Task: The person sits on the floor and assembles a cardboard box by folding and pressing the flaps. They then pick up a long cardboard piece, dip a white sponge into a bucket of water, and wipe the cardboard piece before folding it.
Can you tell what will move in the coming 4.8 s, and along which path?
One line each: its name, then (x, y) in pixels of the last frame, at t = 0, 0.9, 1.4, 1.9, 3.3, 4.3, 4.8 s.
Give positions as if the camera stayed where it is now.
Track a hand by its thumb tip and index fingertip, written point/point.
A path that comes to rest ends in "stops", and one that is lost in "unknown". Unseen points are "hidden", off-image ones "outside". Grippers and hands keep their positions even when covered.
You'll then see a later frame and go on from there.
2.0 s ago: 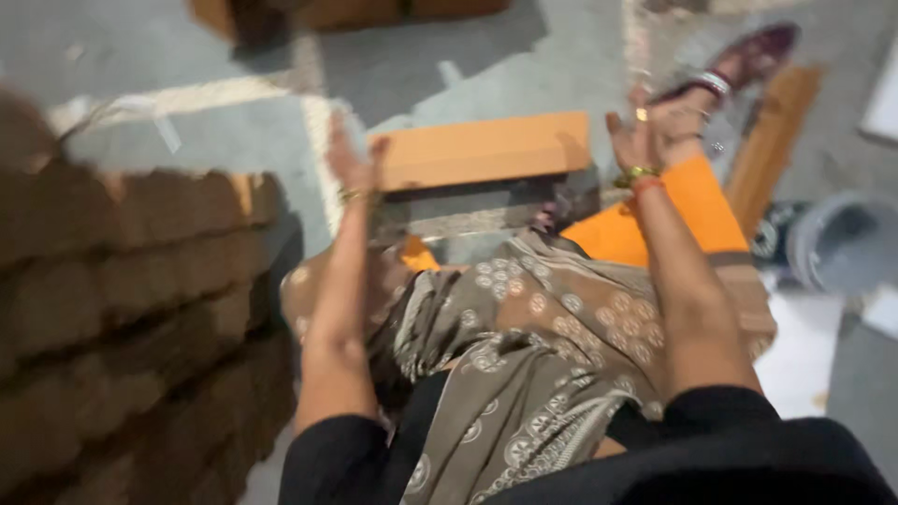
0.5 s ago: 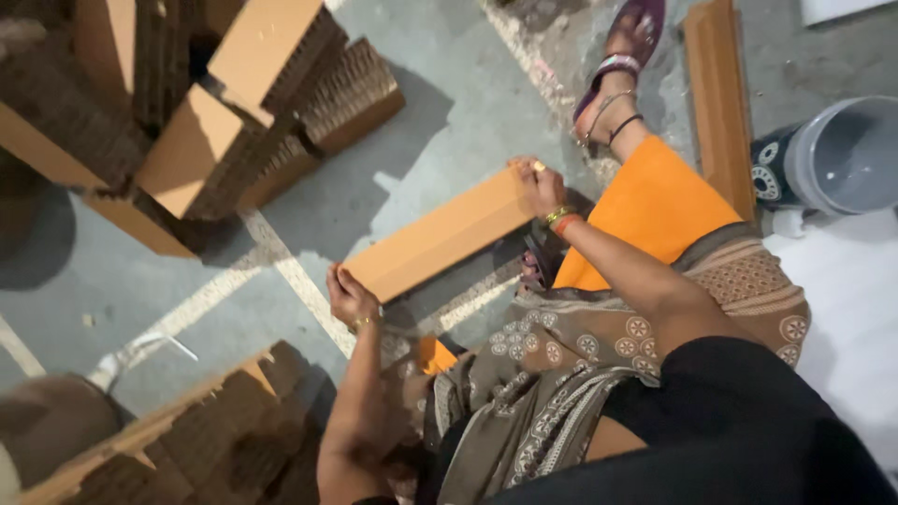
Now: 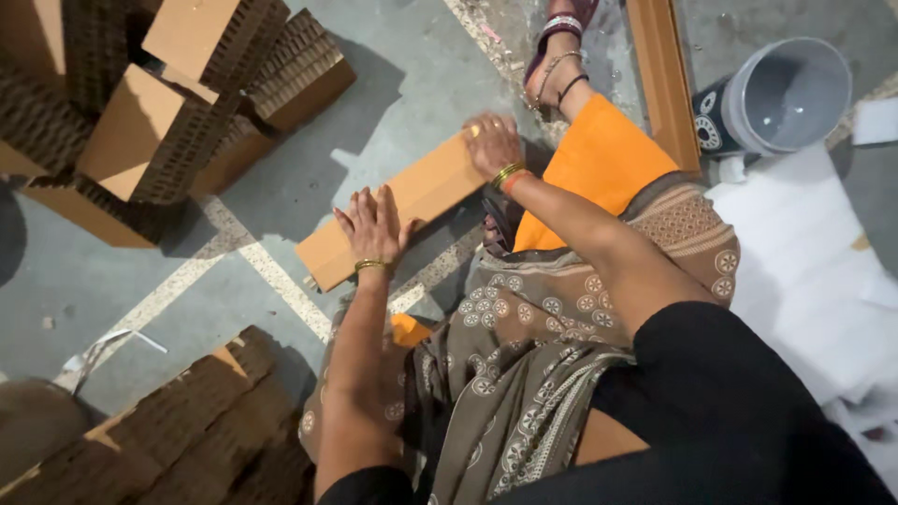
honeycomb cardboard block with edge strips: (404, 208) (407, 210) (404, 209) (401, 210) (408, 229) stops
left hand: (408, 223)/(377, 190) (360, 230)/(333, 207) (338, 233)/(321, 216) (292, 257)/(318, 261) (318, 230)/(319, 236) (380, 184)/(377, 192) (315, 235)/(323, 239)
right hand: (462, 141)/(464, 127) (439, 173)/(430, 138) (450, 157)/(441, 124) (492, 147)/(493, 146) (431, 159)/(423, 137) (389, 183)/(399, 177) (437, 137)/(439, 135)

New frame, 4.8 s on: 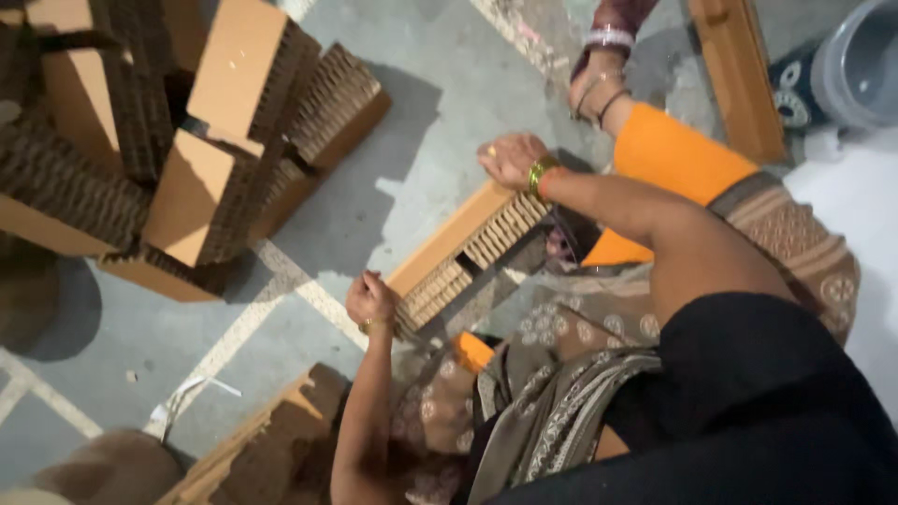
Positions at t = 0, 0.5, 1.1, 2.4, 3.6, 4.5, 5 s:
honeycomb cardboard block with edge strips: (460, 252) (456, 246) (464, 242) (460, 242) (459, 239) (455, 242) (426, 223)
left hand: (369, 273)/(376, 275) (367, 269)/(374, 272) (429, 216)/(427, 226) (372, 263)/(378, 264) (403, 232)/(404, 244) (346, 275)/(357, 278) (324, 289)/(334, 282)
right hand: (482, 160)/(484, 156) (480, 162)/(492, 158) (429, 219)/(439, 209) (478, 156)/(481, 139) (457, 182)/(464, 182) (494, 138)/(507, 128) (515, 126)/(518, 135)

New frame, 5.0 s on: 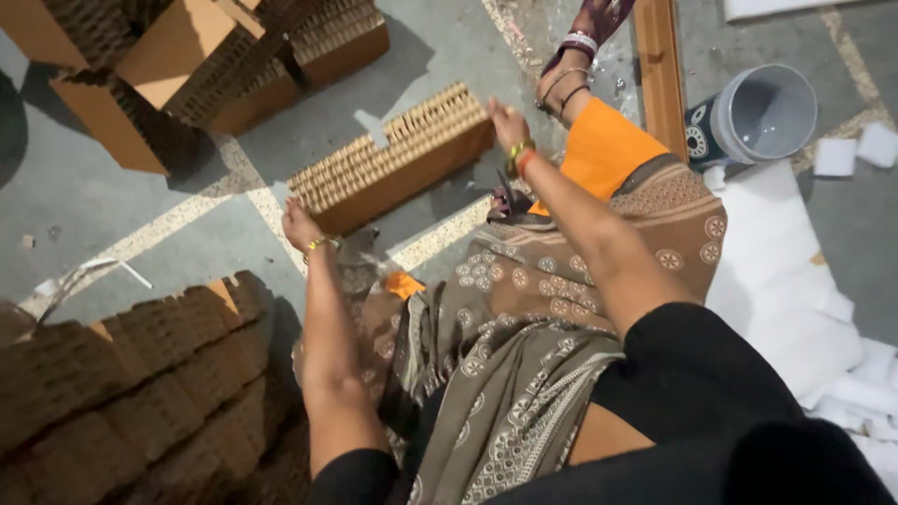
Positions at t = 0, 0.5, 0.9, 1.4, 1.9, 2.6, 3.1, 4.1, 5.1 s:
honeycomb cardboard block with edge strips: (393, 159) (406, 166) (401, 155) (411, 181) (413, 173) (411, 176) (413, 178) (418, 173) (415, 167)
left hand: (280, 193)/(291, 193) (324, 177)/(310, 172) (341, 169)/(325, 164) (390, 178)/(374, 166) (401, 163)/(385, 153) (337, 190)/(329, 179) (358, 207)/(333, 185) (420, 170)/(410, 151) (454, 146)/(445, 126)
right hand: (489, 93)/(490, 107) (472, 115)/(475, 101) (455, 120)/(457, 95) (421, 162)/(419, 138) (405, 159)/(400, 136) (457, 126)/(454, 100) (464, 137)/(461, 115) (419, 163)/(419, 146) (451, 140)/(449, 124)

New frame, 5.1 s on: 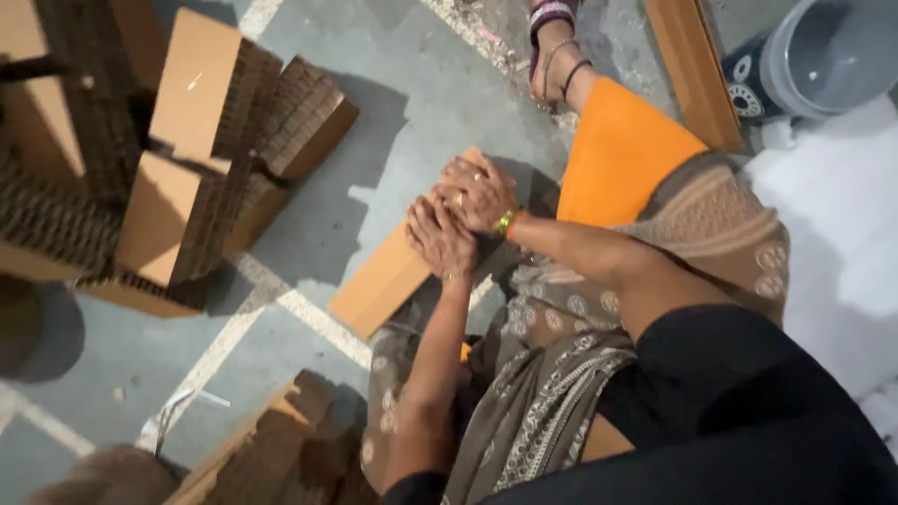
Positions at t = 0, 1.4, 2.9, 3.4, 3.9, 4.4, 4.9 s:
honeycomb cardboard block with edge strips: (418, 245) (416, 241) (424, 250) (414, 239) (403, 257) stops
long L-shaped cardboard strip: hidden outside outside outside (440, 355) (430, 341) (599, 154)
left hand: (452, 212)/(435, 196) (393, 265)/(380, 242) (396, 273)/(382, 245) (398, 264)/(383, 237) (430, 292)/(427, 274) (412, 321)/(405, 282) (564, 162)/(544, 131)
right hand: (447, 204)/(440, 187) (454, 29)/(459, 29) outside outside (612, 232)/(613, 219) outside (872, 87)/(884, 91)

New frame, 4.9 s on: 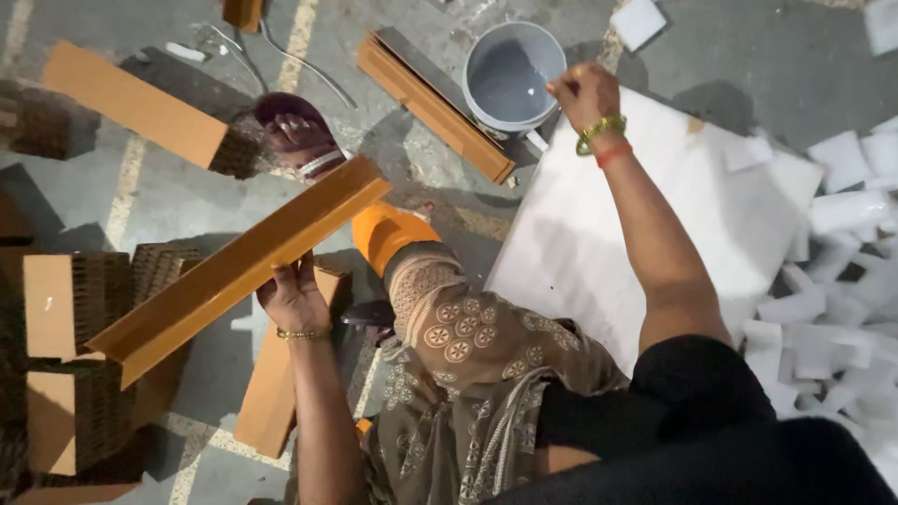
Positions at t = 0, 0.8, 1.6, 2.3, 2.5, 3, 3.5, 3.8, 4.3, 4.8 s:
long L-shaped cardboard strip: (241, 269) (338, 179) (342, 180) (364, 155) (374, 146) (380, 143) (387, 140) (382, 135) (389, 144) (377, 148)
white sponge: (535, 142) (536, 138) (563, 62) (537, 49) (511, 72) (531, 64) (507, 109) (491, 115) (433, 122) (431, 85)
left hand: (276, 266)/(263, 246) (380, 178)/(361, 162) (408, 174)/(375, 160) (419, 149)/(393, 143) (435, 141)/(409, 132) (432, 140)/(404, 128) (442, 140)/(423, 136) (452, 138)/(428, 135) (457, 144)/(433, 131) (437, 147)/(411, 136)
right hand: (549, 87)/(563, 84) (538, 152)/(560, 129) (570, 73)/(581, 58) (556, 46)/(558, 31) (538, 66)/(532, 46) (555, 63)/(554, 52) (517, 111)/(524, 94) (502, 119)/(506, 111) (445, 126)/(443, 110) (452, 77)/(450, 56)

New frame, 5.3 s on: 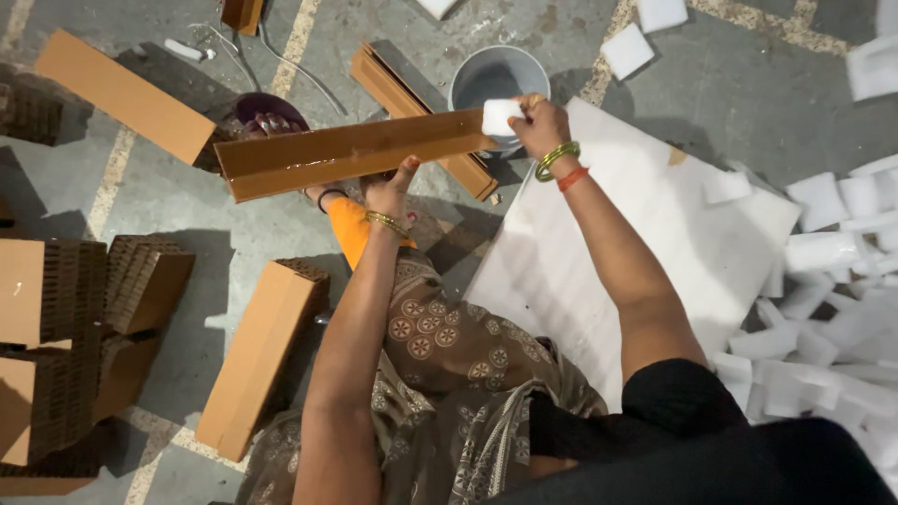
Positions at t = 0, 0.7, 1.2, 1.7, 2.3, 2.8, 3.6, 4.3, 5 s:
long L-shaped cardboard strip: (358, 151) (369, 157) (362, 162) (359, 164) (352, 162) (341, 165) (325, 107) (280, 154) (289, 143)
white sponge: (502, 118) (401, 146) (478, 101) (492, 112) (463, 124) (402, 137) (331, 160) (394, 47) (536, 76)
left hand: (415, 158)/(389, 145) (428, 166)/(416, 152) (430, 165)/(418, 158) (414, 172)/(405, 150) (433, 168)/(416, 147) (430, 166)/(414, 149) (383, 134)/(395, 115) (262, 224)/(218, 197) (269, 216)/(239, 185)
right hand: (509, 122)/(513, 107) (405, 152)/(403, 129) (489, 98)/(482, 85) (492, 119)/(499, 102) (468, 120)/(467, 114) (404, 141)/(402, 115) (337, 161)/(342, 134) (412, 53)/(415, 42) (539, 80)/(544, 74)

